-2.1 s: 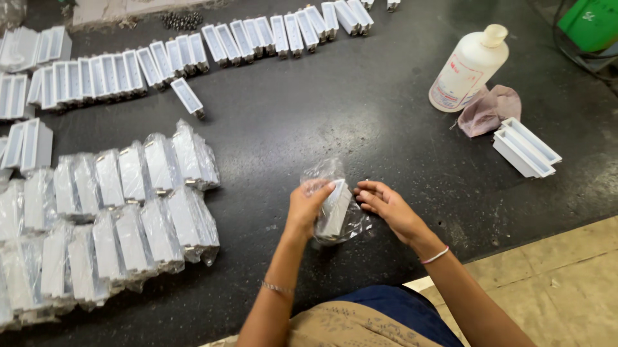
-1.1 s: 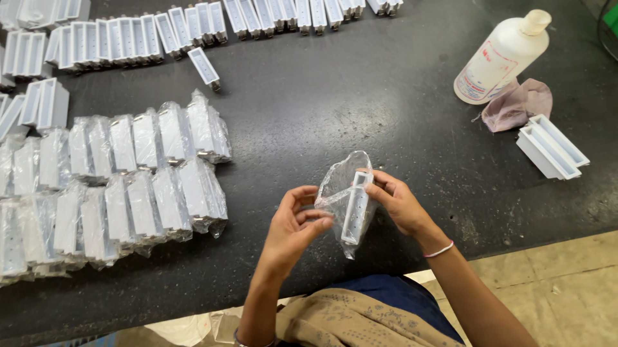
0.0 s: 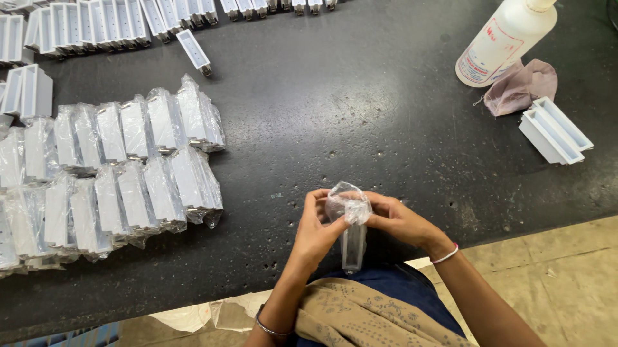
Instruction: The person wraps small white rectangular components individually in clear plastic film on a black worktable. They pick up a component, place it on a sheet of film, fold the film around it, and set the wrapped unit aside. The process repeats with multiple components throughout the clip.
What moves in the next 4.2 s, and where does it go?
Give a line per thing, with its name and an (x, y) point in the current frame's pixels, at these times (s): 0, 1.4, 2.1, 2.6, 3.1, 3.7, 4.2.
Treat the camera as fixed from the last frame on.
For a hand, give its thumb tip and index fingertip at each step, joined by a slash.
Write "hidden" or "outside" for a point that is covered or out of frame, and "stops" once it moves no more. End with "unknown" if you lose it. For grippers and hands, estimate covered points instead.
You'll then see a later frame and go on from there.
white rectangular component in clear plastic wrap: (353, 231) (369, 216) (362, 227) (358, 235) (358, 238) (358, 240) (361, 235)
left hand: (351, 217)/(331, 191) (385, 208)/(370, 186) unknown
right hand: (360, 220)/(345, 198) (397, 224)/(384, 210) unknown

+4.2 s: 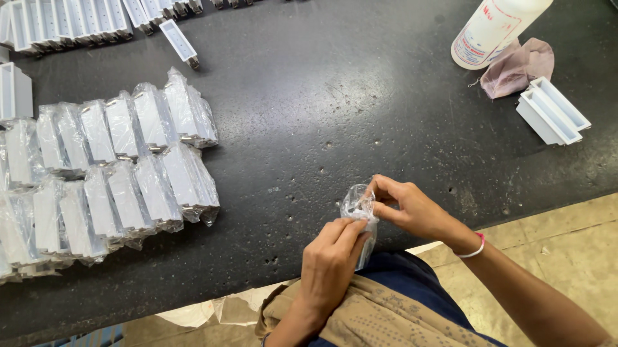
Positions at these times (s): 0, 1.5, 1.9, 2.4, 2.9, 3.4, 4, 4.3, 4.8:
white rectangular component in clear plastic wrap: (362, 227) (363, 225) (359, 230) (358, 236) (355, 237) (354, 240) (352, 239) (351, 238) (347, 237)
left hand: (365, 236)/(362, 219) (367, 209)/(359, 198) (362, 207)/(352, 191) (359, 209)/(353, 193) (357, 208)/(350, 207) (344, 215)/(352, 213) (350, 213)/(341, 209) (345, 212)/(342, 208) (339, 207)/(340, 204)
right hand: (371, 207)/(370, 202) (368, 205)/(372, 202) (369, 207)/(370, 204) (374, 218)/(363, 211) (364, 211)/(360, 205) (361, 218)/(356, 208) (357, 213)/(355, 207) (360, 216)/(351, 211) (351, 223)/(347, 204)

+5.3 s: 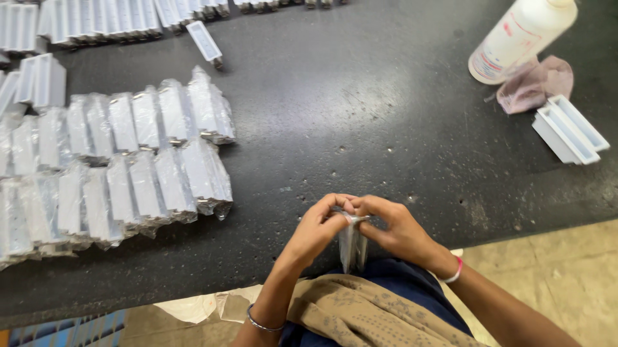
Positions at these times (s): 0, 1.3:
white rectangular component in clear plastic wrap: (352, 243) (222, 186)
left hand: (348, 216)/(352, 212) (211, 187)/(217, 174)
right hand: (359, 227)/(359, 219) (364, 199)/(363, 184)

